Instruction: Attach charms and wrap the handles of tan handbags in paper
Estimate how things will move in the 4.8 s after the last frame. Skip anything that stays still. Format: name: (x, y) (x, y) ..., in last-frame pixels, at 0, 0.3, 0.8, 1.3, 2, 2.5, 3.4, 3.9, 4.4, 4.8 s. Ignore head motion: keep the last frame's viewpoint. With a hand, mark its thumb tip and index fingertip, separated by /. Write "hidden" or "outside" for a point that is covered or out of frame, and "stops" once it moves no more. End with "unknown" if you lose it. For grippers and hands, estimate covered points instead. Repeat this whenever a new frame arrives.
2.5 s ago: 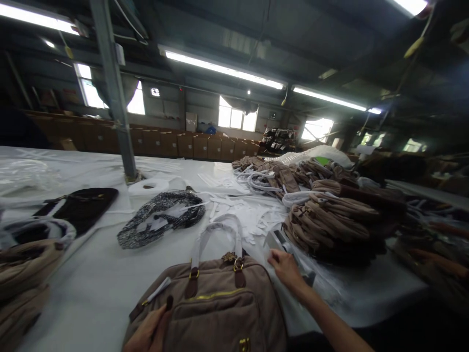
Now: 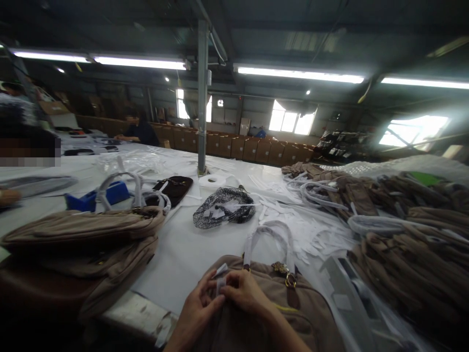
small white paper strip: (221, 285) (222, 284) (225, 286) (226, 286) (233, 284) (235, 284) hidden hidden hidden (230, 289)
piece of clear tape: hidden hidden hidden hidden hidden hidden (390, 317) (416, 343) outside (234, 306)
left hand: (223, 294)/(223, 280) (223, 293)/(226, 294) (224, 293)/(226, 294) (224, 294)/(226, 299) (223, 311)/(231, 298) (227, 297)/(229, 295) unknown
right hand: (225, 290)/(221, 293) (224, 293)/(219, 282) (228, 293)/(224, 295) (229, 293)/(226, 294) (233, 288)/(229, 293) (231, 288)/(229, 291) (402, 320)/(396, 329) (421, 348)/outside outside (237, 310)/(234, 315)

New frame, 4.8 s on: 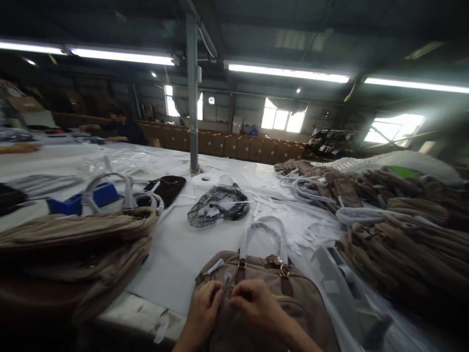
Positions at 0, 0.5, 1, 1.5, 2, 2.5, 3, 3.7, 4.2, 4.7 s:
tan handbag with gold zipper: (262, 305) (261, 305) (261, 303) (262, 301) (261, 300) (262, 301) (262, 300) (260, 308) (259, 303) (264, 294)
piece of clear tape: (231, 297) (224, 286) (224, 285) (225, 287) hidden hidden hidden hidden hidden hidden
left hand: (222, 289)/(224, 291) (220, 289)/(224, 292) (220, 292)/(224, 294) (220, 287)/(225, 291) (219, 288)/(221, 296) (219, 293)/(222, 294) (218, 293)/(223, 295) (222, 301)/(225, 294) unknown
right hand: (234, 301)/(231, 306) (224, 290)/(224, 299) (226, 289)/(222, 296) (226, 290)/(223, 296) (235, 268)/(231, 275) (226, 292)/(220, 295) (225, 288)/(222, 295) (228, 282)/(222, 290) (229, 281)/(224, 288) (307, 269)/(301, 266)

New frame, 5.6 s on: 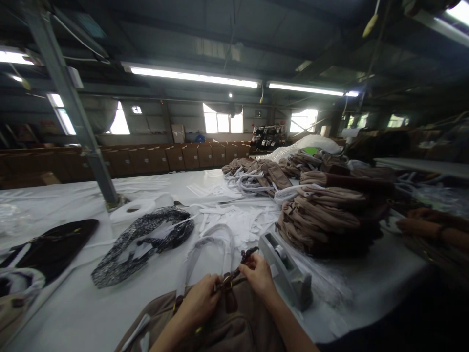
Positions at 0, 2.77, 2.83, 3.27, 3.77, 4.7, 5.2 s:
leopard-print charm with braided cord: (233, 275) (228, 313) (228, 313) (228, 313) (228, 313) (235, 312) (230, 304)
piece of clear tape: hidden (323, 298) (322, 298) (315, 298) (316, 282) hidden hidden
right hand: (242, 266)/(244, 266) (328, 286)/(328, 311) (319, 280)/(323, 302) (312, 284)/(317, 296) (319, 271)/(318, 275) unknown

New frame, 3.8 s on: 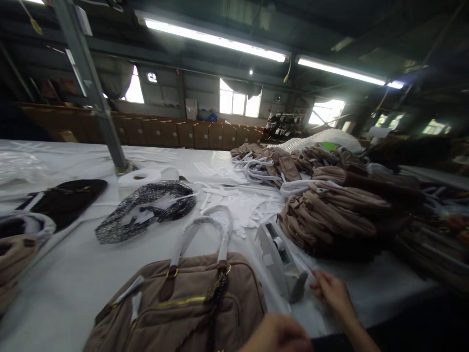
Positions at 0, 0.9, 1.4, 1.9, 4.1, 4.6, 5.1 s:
leopard-print charm with braided cord: (218, 293) (225, 293) (221, 284) (218, 279) (223, 299) (221, 301) (222, 305)

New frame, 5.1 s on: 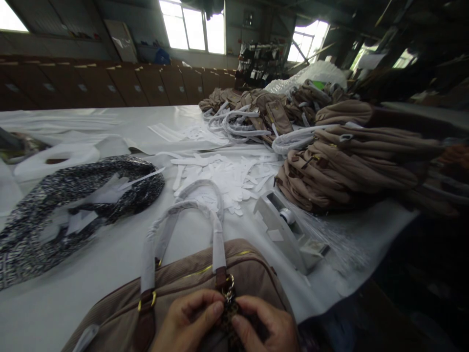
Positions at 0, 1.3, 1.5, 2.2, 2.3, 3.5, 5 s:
left hand: (226, 302)/(227, 311) (230, 300)/(233, 308) (233, 296)/(235, 302) (230, 299)/(234, 308) (225, 296)/(226, 310) (226, 296)/(216, 316) (233, 293)/(239, 300)
right hand: (236, 316)/(232, 307) (238, 306)/(231, 305) (235, 302)/(231, 303) (246, 286)/(242, 301) (245, 285)/(237, 289) (236, 295)/(232, 287) (247, 283)/(243, 288)

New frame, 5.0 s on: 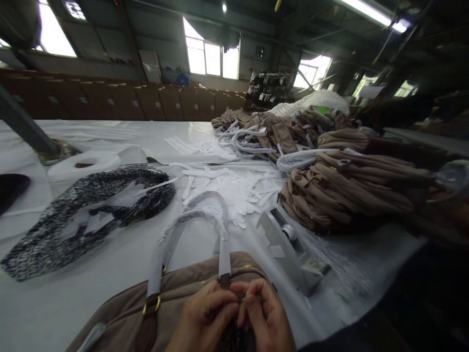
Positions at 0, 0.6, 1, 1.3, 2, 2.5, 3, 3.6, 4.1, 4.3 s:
leopard-print charm with braided cord: (234, 330) (237, 329) (228, 324) (228, 321) (221, 322) (217, 321) (217, 321) (215, 317) (217, 306) (217, 303)
left hand: (235, 304)/(240, 311) (237, 305)/(241, 311) (221, 291)/(224, 284) (230, 280)/(231, 288) (230, 280)/(229, 286) (225, 280)/(225, 290) (226, 284)/(224, 289) (221, 272)/(223, 278) (222, 276)/(224, 272) (219, 268)/(220, 270)
right hand: (249, 293)/(244, 300) (236, 300)/(232, 302) (245, 287)/(245, 295) (248, 293)/(246, 302) (243, 294)/(235, 303) (239, 292)/(231, 302) stops

